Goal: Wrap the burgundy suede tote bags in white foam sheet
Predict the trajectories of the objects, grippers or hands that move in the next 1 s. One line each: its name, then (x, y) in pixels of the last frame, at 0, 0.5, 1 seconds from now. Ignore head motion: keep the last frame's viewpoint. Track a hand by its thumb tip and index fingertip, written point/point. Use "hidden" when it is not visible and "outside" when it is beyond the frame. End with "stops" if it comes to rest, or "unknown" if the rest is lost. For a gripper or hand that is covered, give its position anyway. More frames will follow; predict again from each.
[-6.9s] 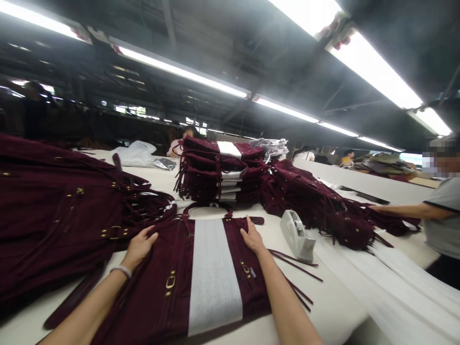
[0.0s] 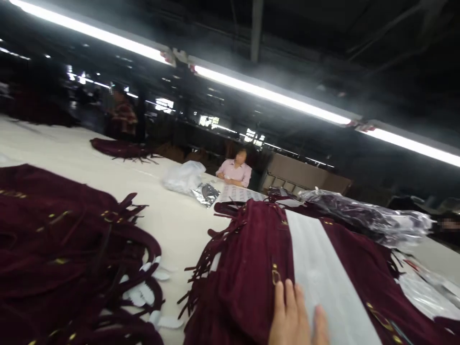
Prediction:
burgundy tote bag with white foam band: (305, 268) (289, 254) (278, 221)
left hand: (305, 321)/(315, 305) (294, 286)/(290, 257) (292, 256)/(288, 238)

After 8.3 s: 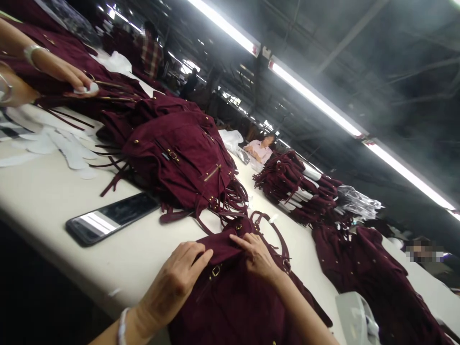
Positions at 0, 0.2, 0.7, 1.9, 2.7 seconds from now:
burgundy suede tote bag with gold zipper: (234, 292) (236, 293) (248, 303) (254, 333) (261, 342)
left hand: (199, 256)/(213, 250) (204, 270)/(216, 269) (217, 298)/(211, 317) (196, 313)/(200, 320) (212, 296)/(200, 314)
right hand: (248, 256)/(231, 236) (243, 256)/(229, 252) (237, 256)/(227, 263) (227, 274)/(226, 274) (230, 280)/(229, 279)

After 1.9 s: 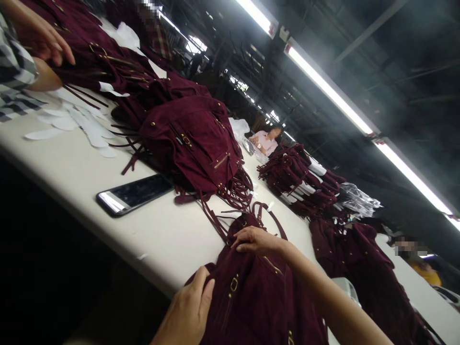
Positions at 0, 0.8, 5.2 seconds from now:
burgundy suede tote bag with gold zipper: (259, 297) (264, 305) (284, 299)
left hand: (211, 278)/(213, 284) (223, 267)/(212, 280) unknown
right hand: (235, 251)/(234, 251) (239, 256)/(237, 256) outside

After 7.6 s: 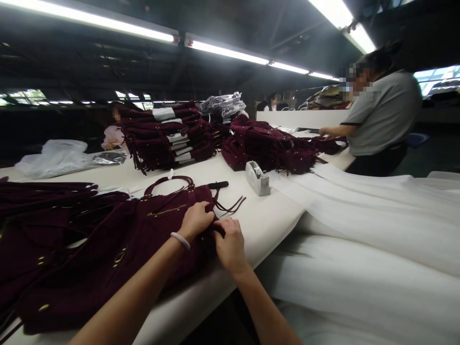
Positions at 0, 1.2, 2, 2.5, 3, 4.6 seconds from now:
burgundy suede tote bag with gold zipper: (133, 254) (141, 255) (149, 249) (148, 253) (146, 249) (155, 243)
left hand: (209, 212)/(210, 204) (220, 213)/(222, 209) (216, 213)/(214, 200) (104, 248)/(104, 231) unknown
right hand: (215, 228)/(211, 223) (221, 236)/(218, 244) (216, 252)/(209, 240) (223, 252)/(214, 241) (212, 244)/(211, 231) (201, 251)/(204, 234)

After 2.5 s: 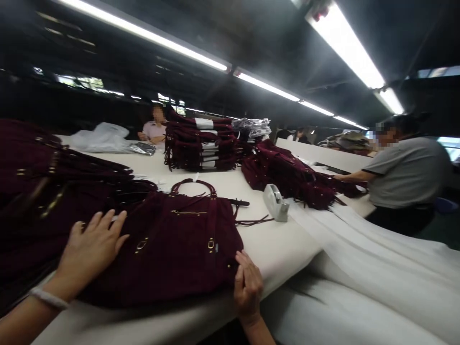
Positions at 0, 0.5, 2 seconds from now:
burgundy suede tote bag with gold zipper: (176, 249) (173, 244) (183, 241)
right hand: (242, 270)/(236, 255) (234, 258)/(233, 245) (224, 262)/(226, 245)

